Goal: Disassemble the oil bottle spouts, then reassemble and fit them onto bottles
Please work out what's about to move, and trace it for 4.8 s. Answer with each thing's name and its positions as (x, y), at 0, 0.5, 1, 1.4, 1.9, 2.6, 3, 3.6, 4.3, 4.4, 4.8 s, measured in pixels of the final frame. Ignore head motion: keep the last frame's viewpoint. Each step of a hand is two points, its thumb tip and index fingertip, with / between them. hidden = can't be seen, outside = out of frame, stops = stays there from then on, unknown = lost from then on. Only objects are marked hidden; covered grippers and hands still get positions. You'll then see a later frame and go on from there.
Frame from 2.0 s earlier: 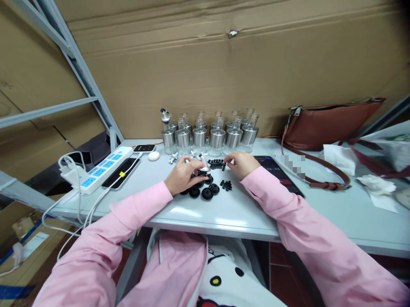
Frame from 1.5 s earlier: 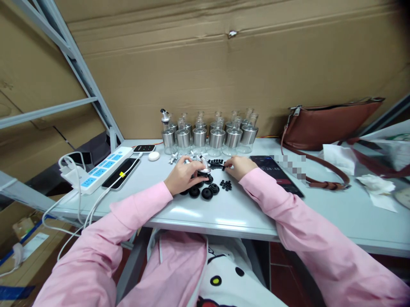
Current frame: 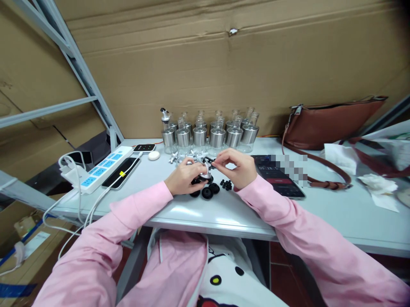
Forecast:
left hand: (206, 180)/(206, 176) (207, 178)/(207, 155) (207, 178)/(207, 152) (207, 177)/(208, 154) (208, 180)/(207, 152) (207, 177)/(209, 155) (206, 177)/(207, 158) (205, 177)/(209, 155) (204, 177)/(210, 159) stops
right hand: (214, 162)/(217, 166) (215, 164)/(214, 168) (214, 164)/(214, 169) (213, 165)/(214, 168) (214, 161)/(213, 163) (215, 161)/(213, 159) (212, 164)/(212, 159) (209, 168)/(212, 162) (213, 171)/(204, 165) stops

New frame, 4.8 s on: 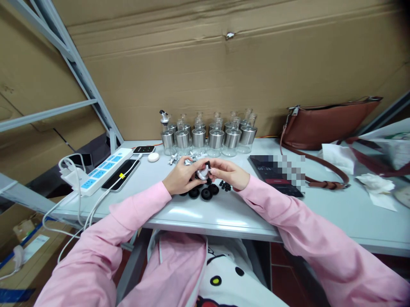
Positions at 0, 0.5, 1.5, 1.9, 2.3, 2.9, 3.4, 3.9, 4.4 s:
silver spout with black stopper: (203, 173) (203, 172) (202, 174) (203, 175) (204, 175) (203, 172) (214, 155) (220, 147) (222, 151)
black spout lever: (208, 165) (208, 165) (209, 166) (210, 168) (209, 168) (209, 165) (222, 150) (229, 142) (230, 143)
glass bottle with steel sleeve: (183, 140) (183, 140) (183, 140) (183, 140) (183, 140) (183, 140) (182, 137) (180, 132) (212, 194)
left hand: (205, 181)/(209, 161) (203, 178)/(208, 160) (204, 181)/(209, 160) (205, 182)/(210, 162) (206, 183)/(210, 163) (204, 182)/(208, 159) (184, 136)/(188, 127) (184, 128)/(186, 119) (221, 193)/(216, 173)
right hand: (210, 171)/(204, 169) (213, 171)/(203, 168) (213, 173)/(203, 169) (212, 175)/(204, 170) (211, 177)/(205, 171) (210, 173)/(204, 166) (219, 155)/(216, 151) (226, 148)/(224, 144) (227, 147)/(225, 146)

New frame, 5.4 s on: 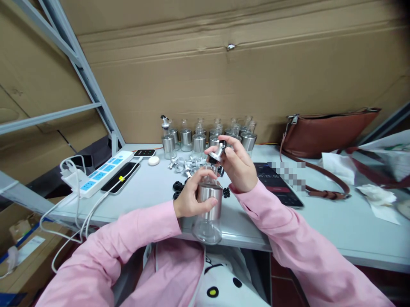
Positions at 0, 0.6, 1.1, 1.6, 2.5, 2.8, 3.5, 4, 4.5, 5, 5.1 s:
silver spout with black stopper: (217, 156) (216, 160) (217, 159) (216, 161) (217, 165) (218, 165) (221, 166) (176, 101) (180, 121) stops
black spout lever: (223, 144) (220, 149) (220, 147) (218, 149) (220, 154) (222, 154) (226, 154) (174, 90) (180, 114) stops
glass bottle with steel sleeve: (209, 203) (209, 205) (210, 206) (209, 205) (209, 207) (211, 207) (214, 208) (183, 133) (184, 143) stops
left hand: (218, 203)/(215, 179) (218, 209)/(219, 186) (218, 212)/(220, 188) (217, 211)/(219, 188) (220, 216)/(219, 189) (218, 214)/(220, 190) (220, 217)/(219, 193) (194, 129)/(192, 117) (190, 140)/(190, 132) (187, 145)/(189, 138) (181, 146)/(182, 143)
right hand: (225, 147)/(219, 140) (225, 150)/(214, 144) (223, 152)/(214, 139) (224, 155)/(213, 141) (224, 157)/(210, 148) (225, 156)/(213, 149) (224, 147)/(207, 152) (229, 140)/(219, 143) (225, 142)/(217, 146) (216, 149)/(212, 152) (212, 157)/(209, 159)

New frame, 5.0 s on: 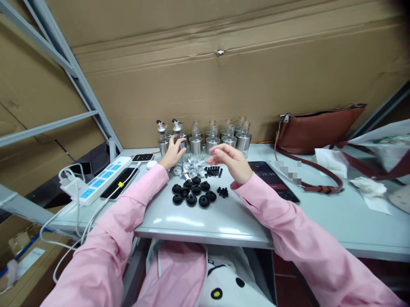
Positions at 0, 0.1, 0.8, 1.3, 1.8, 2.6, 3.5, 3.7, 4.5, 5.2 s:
silver spout body: hidden hidden hidden hidden (205, 163) (207, 167) (207, 173) (207, 173) (210, 179) (210, 178)
left hand: (185, 148)/(186, 141) (179, 149)/(180, 147) (188, 174)/(186, 164) (188, 173)/(186, 163) (188, 169)/(186, 160) (206, 177)/(204, 169) (207, 186)/(208, 176) stops
right hand: (212, 151)/(209, 154) (209, 159)/(206, 161) (204, 175)/(196, 175) (203, 177)/(197, 176) (207, 166)/(206, 163) (208, 176)/(205, 172) (208, 169)/(210, 174) (208, 169)/(211, 174) (217, 187)/(217, 186) (219, 183)/(216, 182)

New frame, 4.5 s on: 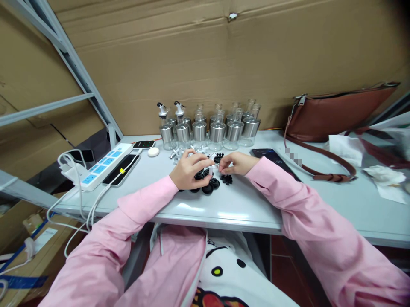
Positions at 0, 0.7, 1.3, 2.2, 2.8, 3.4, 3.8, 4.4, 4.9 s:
small black spout cap: hidden (221, 168) (216, 158) (218, 151) stops
right hand: (220, 174)/(219, 173) (222, 170)/(219, 169) (218, 161)/(217, 157) (219, 154)/(221, 148) (217, 157)/(218, 151) (218, 155)/(218, 150) (217, 145)/(211, 152) (216, 150)/(214, 157) (216, 152)/(212, 158)

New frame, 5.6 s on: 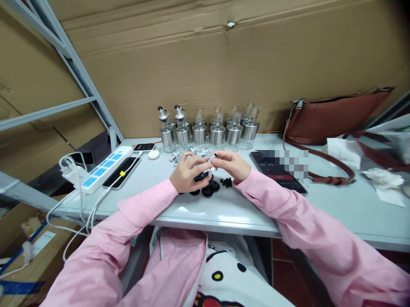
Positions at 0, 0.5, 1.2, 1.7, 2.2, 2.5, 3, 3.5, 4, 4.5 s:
silver spout body: (211, 162) (214, 158) (220, 154) (221, 152) (219, 152) (218, 151) (216, 154) stops
small black spout cap: (215, 155) (220, 150) (224, 146) hidden hidden hidden hidden hidden hidden hidden
round black stopper: hidden (209, 176) (208, 175) (211, 169) (210, 164) stops
left hand: (208, 174)/(214, 167) (203, 169)/(208, 161) (207, 176)/(210, 173) (208, 173)/(209, 171) (206, 170)/(206, 168) (208, 171)/(205, 169) (209, 172)/(207, 171) (207, 170)/(206, 167) (207, 171)/(213, 152) (205, 171)/(213, 154)
right hand: (210, 162)/(209, 162) (213, 154)/(217, 160) (219, 147)/(223, 156) (220, 145)/(223, 153) (218, 147)/(219, 153) (218, 147)/(218, 152) (216, 150)/(215, 153) (215, 152)/(214, 155) stops

